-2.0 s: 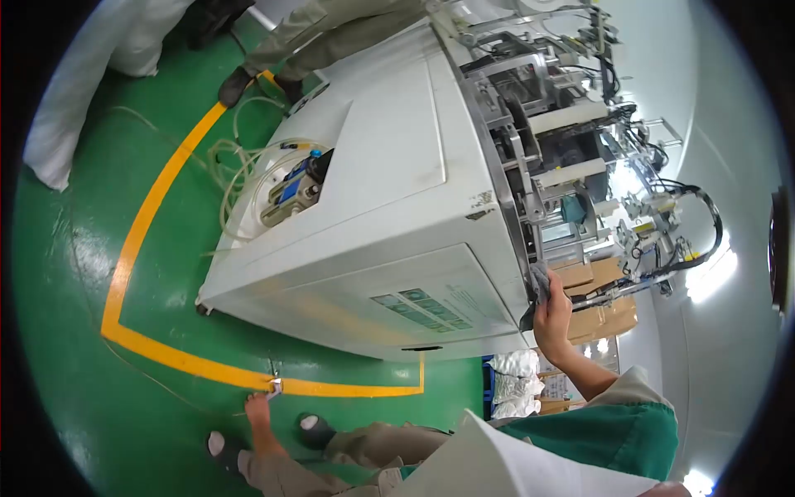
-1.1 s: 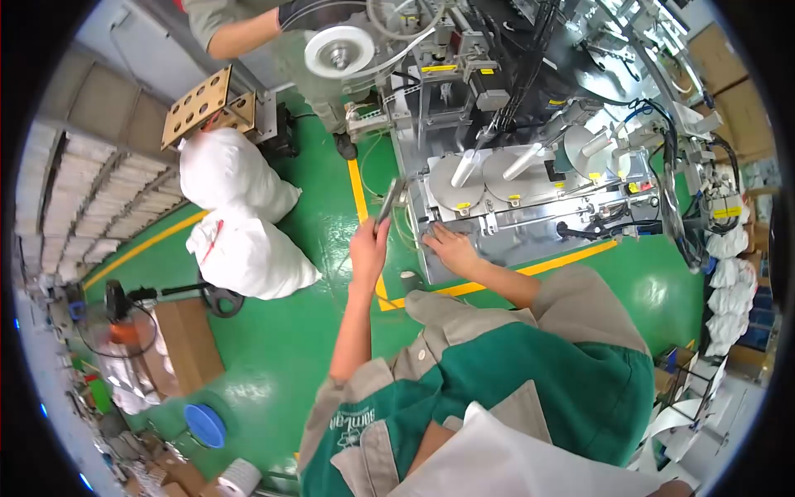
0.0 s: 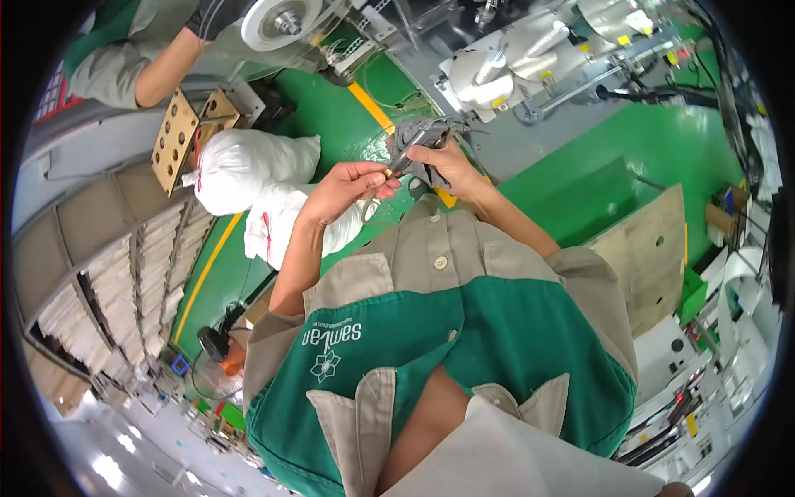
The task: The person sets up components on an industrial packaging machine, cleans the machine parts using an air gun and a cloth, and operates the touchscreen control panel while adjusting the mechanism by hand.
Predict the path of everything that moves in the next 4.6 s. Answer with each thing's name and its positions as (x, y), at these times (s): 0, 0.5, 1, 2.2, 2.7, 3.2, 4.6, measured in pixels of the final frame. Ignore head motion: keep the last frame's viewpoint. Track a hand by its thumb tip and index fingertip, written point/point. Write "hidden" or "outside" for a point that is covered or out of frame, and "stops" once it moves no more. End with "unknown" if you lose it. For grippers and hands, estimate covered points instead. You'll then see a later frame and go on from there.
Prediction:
metal air gun: (420, 144) (532, 159) (531, 133) (344, 151) (334, 141) (333, 147) (327, 142)
grey cloth: (420, 137) (505, 166) (572, 176) hidden hidden outside (408, 24)
left hand: (381, 175)/(393, 172) (483, 167)/(484, 170) (519, 138)/(521, 142) (340, 181)/(346, 181) (334, 170)/(339, 170) (335, 174)/(340, 175) (329, 168)/(334, 169)
right hand: (408, 152)/(399, 135) (515, 156)/(510, 145) (576, 162)/(576, 159) outside outside outside outside

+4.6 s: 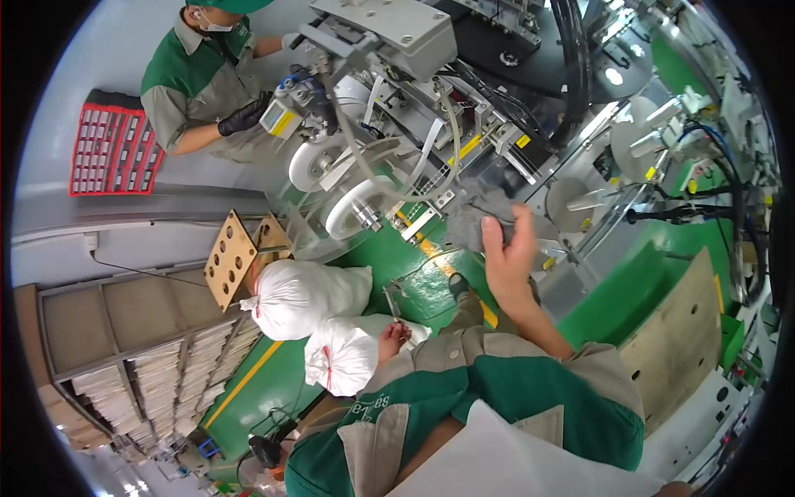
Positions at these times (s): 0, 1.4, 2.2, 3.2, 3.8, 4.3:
metal air gun: (394, 299) (336, 282) (429, 320) (473, 284) (469, 278) (462, 272)
grey cloth: (477, 219) (368, 118) (467, 345) (459, 289) (455, 281) (469, 277)
white perforated strip: (404, 199) hidden hidden (438, 185) (436, 193) (436, 193)
left hand: (398, 325)/(402, 325) (347, 310)/(352, 308) (433, 356)/(434, 353) (430, 198)/(430, 191) (385, 223)/(386, 218) (424, 250)/(433, 241)
right hand: (485, 219)/(499, 215) (359, 123)/(358, 116) (454, 352)/(460, 311) (458, 301)/(463, 282) (461, 291)/(460, 277) (463, 285)/(463, 268)

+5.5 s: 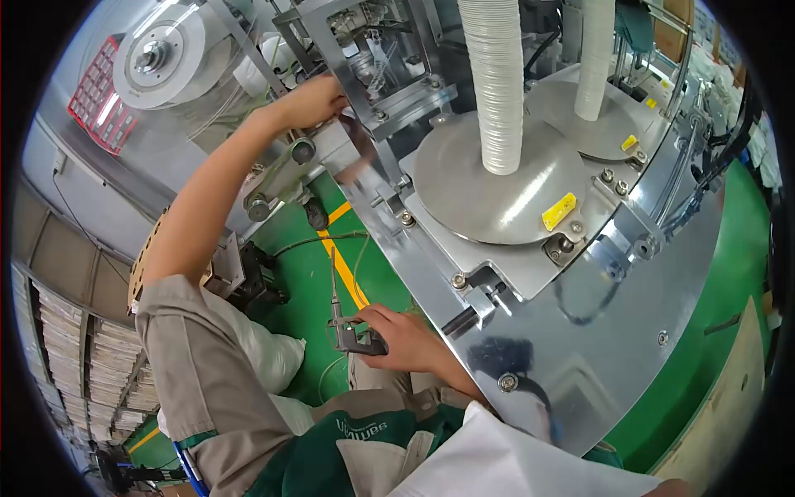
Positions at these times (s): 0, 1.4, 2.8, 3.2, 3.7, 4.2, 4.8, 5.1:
metal air gun: (347, 333) (339, 295) (338, 282) (333, 296) (330, 293) (290, 292) (245, 329) (240, 318)
grey cloth: (368, 339) (349, 308) (348, 292) (344, 306) (339, 303) (298, 300) (233, 345) (227, 336)
white perforated strip: (304, 57) (304, 57) (304, 57) (272, 82) (240, 111) (202, 160) (295, 123) (302, 181)
left hand: (338, 108)/(357, 93) (273, 83)/(291, 64) (339, 74)/(335, 77) (291, 86)/(294, 85) (254, 110)/(260, 102) (204, 203)/(213, 209) (270, 139)/(285, 135) (286, 155)/(299, 148)
right hand: (363, 355)/(358, 316) (342, 320)/(354, 290) (342, 304)/(351, 277) (338, 318)/(346, 290) (334, 316)/(342, 288) (289, 317)/(299, 287) (229, 353)/(253, 327) (223, 341)/(247, 314)

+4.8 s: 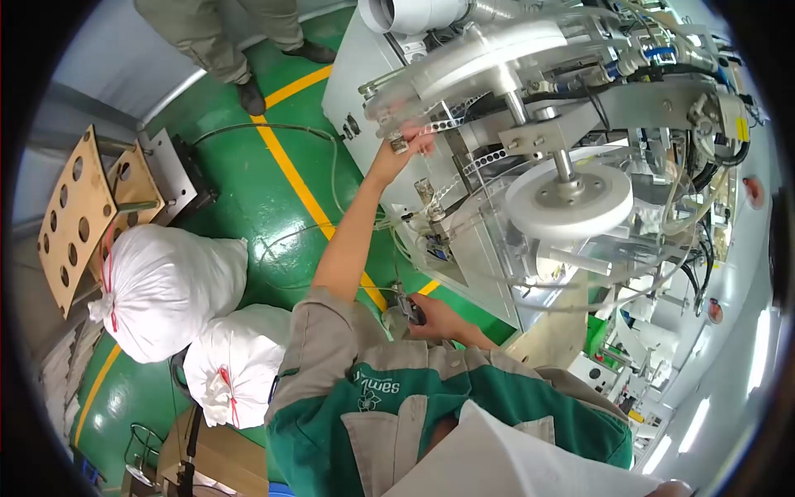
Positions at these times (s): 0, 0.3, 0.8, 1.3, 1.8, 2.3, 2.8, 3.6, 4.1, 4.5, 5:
metal air gun: (405, 306) (401, 299) (391, 294) (387, 301) (391, 307) (410, 306) (412, 305) (408, 307) (424, 303) (431, 305) (411, 312)
grey cloth: (397, 319) (396, 316) (395, 313) (394, 311) (398, 318) (416, 318) (418, 314) (414, 316) (428, 314) (435, 315) (415, 321)
white perforated strip: (442, 125) (417, 170) (409, 153) (397, 130) (415, 134) (424, 148) hidden hidden hidden hidden hidden
left hand: (429, 143)/(433, 136) (411, 142)/(417, 133) (405, 126)/(414, 125) (360, 148)/(367, 146) (424, 144)/(417, 139) (424, 156)/(424, 147) (384, 126)/(391, 131) (418, 134)/(408, 127) (387, 150)/(385, 134) (383, 130)/(378, 115) (414, 177)/(420, 160)
right hand: (412, 328)/(410, 302) (406, 323)/(406, 295) (398, 327)/(397, 297) (392, 324)/(392, 294) (397, 329)/(397, 297) (413, 328)/(413, 299) (414, 322)/(416, 295) (410, 324)/(413, 294) (428, 328)/(434, 301) (432, 327)/(439, 300) (413, 328)/(419, 305)

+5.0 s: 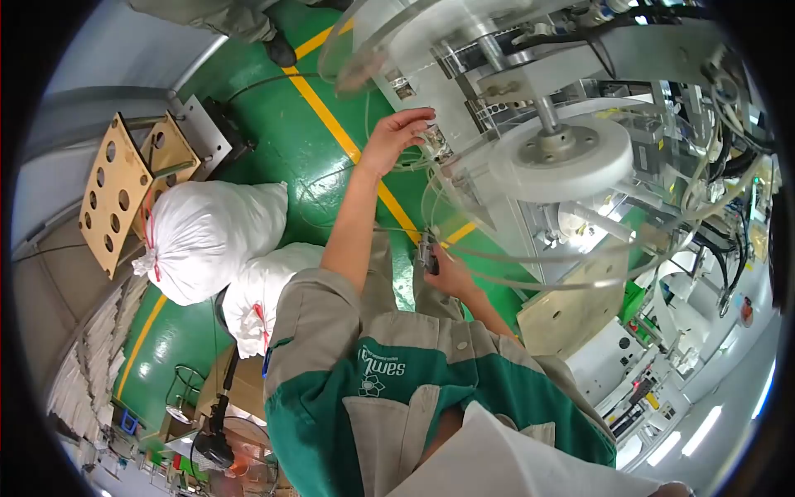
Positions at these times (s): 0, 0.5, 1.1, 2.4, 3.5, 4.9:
metal air gun: (426, 255) (412, 249) (418, 244) (438, 263) (473, 250) (412, 207)
grey cloth: (430, 265) (417, 261) (422, 255) (443, 272) (477, 264) (415, 225)
white perforated strip: (487, 112) (474, 119) (455, 144) (467, 140) hidden hidden
left hand: (421, 125)/(429, 108) (442, 110)/(459, 115) (420, 173)/(424, 174) (437, 145)/(432, 145) (431, 137)/(428, 132) (408, 83)/(403, 78)
right hand: (427, 271)/(435, 248) (416, 271)/(419, 243) (420, 266)/(425, 237) (436, 279)/(440, 252) (470, 277)/(474, 253) (406, 235)/(410, 210)

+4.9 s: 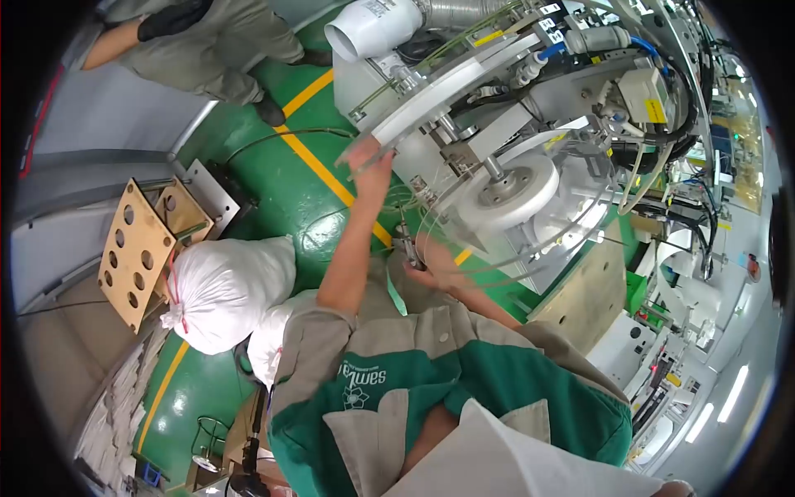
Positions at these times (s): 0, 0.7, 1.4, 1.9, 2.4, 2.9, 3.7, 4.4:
metal air gun: (409, 246) (451, 280) (478, 295) (469, 293) (436, 245) (409, 175) (393, 154) hidden
grey cloth: (414, 260) (455, 290) (481, 300) (472, 299) (439, 249) (390, 201) (376, 170) (377, 200)
white perforated strip: hidden hidden (455, 134) (443, 122) (464, 127) (469, 105) (478, 113) (477, 132)
left hand: (391, 147)/(387, 142) (403, 155)/(406, 145) (400, 172)/(413, 161) (389, 164)/(377, 148) (372, 165)/(372, 157) (397, 134)/(393, 128) (416, 147)/(396, 142) (409, 186)/(412, 173)
right hand: (407, 269)/(408, 248) (447, 300)/(454, 274) (479, 309)/(482, 289) (470, 306)/(472, 287) (435, 254)/(435, 241) (396, 187)/(396, 173) (398, 149)/(393, 142) (396, 175)/(390, 162)

